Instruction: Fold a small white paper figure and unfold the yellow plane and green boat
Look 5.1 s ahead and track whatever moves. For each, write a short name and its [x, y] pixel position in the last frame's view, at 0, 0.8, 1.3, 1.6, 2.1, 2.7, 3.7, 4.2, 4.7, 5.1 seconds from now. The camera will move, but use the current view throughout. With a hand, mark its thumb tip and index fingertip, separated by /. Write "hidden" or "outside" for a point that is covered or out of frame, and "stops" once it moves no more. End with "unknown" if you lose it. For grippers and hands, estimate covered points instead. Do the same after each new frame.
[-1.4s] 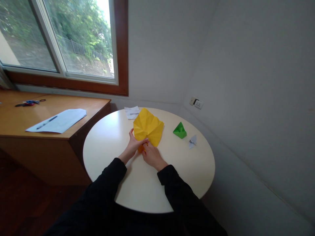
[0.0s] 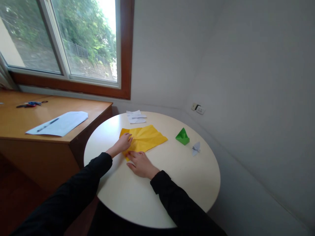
yellow paper sheet: [143, 140] [134, 139] [129, 139] stops
green origami paper boat: [183, 137] [181, 136] [175, 129] [159, 125] [144, 136] [146, 141] [152, 151] [152, 153] [151, 158] [154, 155]
right hand: [127, 163]/[125, 155] [187, 140]/[185, 139] [179, 135]/[177, 135] [163, 134]/[161, 134] [148, 146]/[146, 147] [152, 147]/[150, 145] [159, 143]/[156, 138] [158, 144]/[155, 145] [156, 144]/[154, 147] [160, 142]/[158, 143]

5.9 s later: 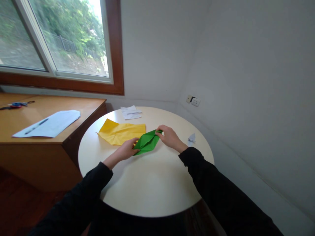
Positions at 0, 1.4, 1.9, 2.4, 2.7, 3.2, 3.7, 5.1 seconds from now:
green origami paper boat: [147, 142] [142, 140] [141, 142] [140, 142] [142, 148] [143, 149] [140, 145] [141, 141]
left hand: [139, 150]/[141, 143] [137, 141]/[138, 148] [137, 142]/[138, 149] [137, 142]/[138, 149] [140, 139]/[142, 141] [139, 148]/[140, 135] [132, 145]/[136, 134] [133, 143]/[133, 141]
right hand: [156, 133]/[156, 134] [138, 150]/[138, 152] [139, 150]/[137, 152] [139, 150]/[139, 152] [140, 147]/[138, 147] [142, 140]/[141, 142] [149, 138]/[151, 141] [145, 146]/[144, 148]

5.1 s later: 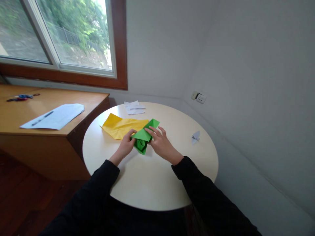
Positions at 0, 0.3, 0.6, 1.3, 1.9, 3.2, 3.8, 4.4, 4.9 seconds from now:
green origami paper boat: [145, 136] [146, 136] [148, 134] [145, 136] [144, 130] [149, 130] [141, 128] [141, 133] [142, 133]
left hand: [136, 138]/[137, 136] [136, 137]/[136, 136] [139, 136]/[137, 137] [134, 130]/[136, 131] [136, 129]/[136, 131] [141, 126]/[139, 124] [135, 127]/[133, 124] [133, 135]/[131, 129] [133, 131]/[128, 125]
right hand: [149, 141]/[148, 143] [153, 139]/[150, 142] [157, 137]/[153, 139] [159, 139]/[156, 141] [150, 144]/[149, 138] [149, 157]/[150, 151] [155, 146]/[150, 146] [160, 147]/[157, 147] [156, 148]/[151, 141]

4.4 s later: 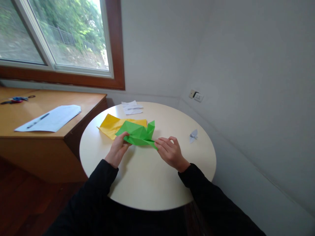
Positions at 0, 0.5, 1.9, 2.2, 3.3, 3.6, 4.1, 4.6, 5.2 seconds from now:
green origami paper boat: [138, 133] [139, 132] [136, 115] [136, 110] [120, 123] [120, 129] [122, 131] [122, 134] [124, 132]
left hand: [130, 135]/[128, 129] [130, 131]/[125, 125] [128, 125]/[129, 123] [127, 121]/[129, 120] [108, 119]/[108, 122] [110, 119]/[110, 122] [111, 117]/[111, 122] [107, 121]/[104, 124] [121, 126]/[123, 126]
right hand: [157, 146]/[154, 147] [154, 147]/[149, 140] [154, 128]/[147, 122] [150, 123]/[144, 118] [138, 129]/[137, 130] [129, 114]/[129, 119] [128, 143]/[122, 127] stops

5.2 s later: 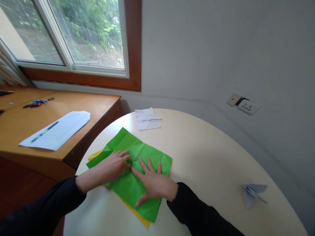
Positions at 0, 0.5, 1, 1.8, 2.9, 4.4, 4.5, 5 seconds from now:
yellow paper sheet: [140, 218] [144, 203] [150, 183] [153, 181] stops
green origami paper boat: [132, 172] [134, 165] [136, 155] [137, 156] [134, 149] stops
small white paper figure: [253, 193] [253, 193] [253, 193] [253, 193] [253, 193] [173, 135] [164, 135] [159, 142]
left hand: [128, 164]/[132, 158] [130, 163]/[131, 151] [131, 152]/[132, 143] [141, 124]/[138, 127] [155, 138]/[151, 142] [164, 149]/[163, 147] [162, 144]/[160, 137] [155, 135]/[157, 134]
right hand: [133, 211]/[130, 166] [142, 197]/[134, 162] [146, 155]/[144, 146] [145, 158]/[145, 146] [158, 156]/[156, 156] [172, 132]/[173, 136] [165, 132]/[167, 136] [162, 139]/[162, 143]

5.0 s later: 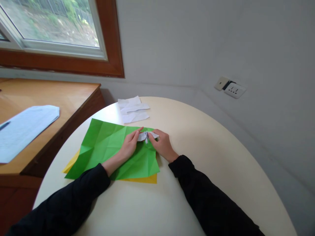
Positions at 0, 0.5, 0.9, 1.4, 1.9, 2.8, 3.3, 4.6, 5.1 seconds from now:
small white paper figure: [147, 136] [147, 135] [145, 134] [142, 133] [142, 135] [144, 131] [144, 133] stops
left hand: [141, 130]/[144, 128] [145, 135]/[144, 129] [148, 137]/[148, 130] [144, 136]/[144, 127] [139, 136]/[140, 126] [147, 137]/[142, 127] [142, 132]/[141, 131] [139, 130]/[140, 135] [137, 129]/[138, 131]
right hand: [149, 134]/[150, 138] [150, 134]/[153, 140] [148, 138]/[148, 137] [147, 140]/[143, 136] [148, 138]/[146, 134] [149, 135]/[149, 134] [149, 136]/[149, 136] [149, 140]/[150, 140] [149, 140]/[150, 139]

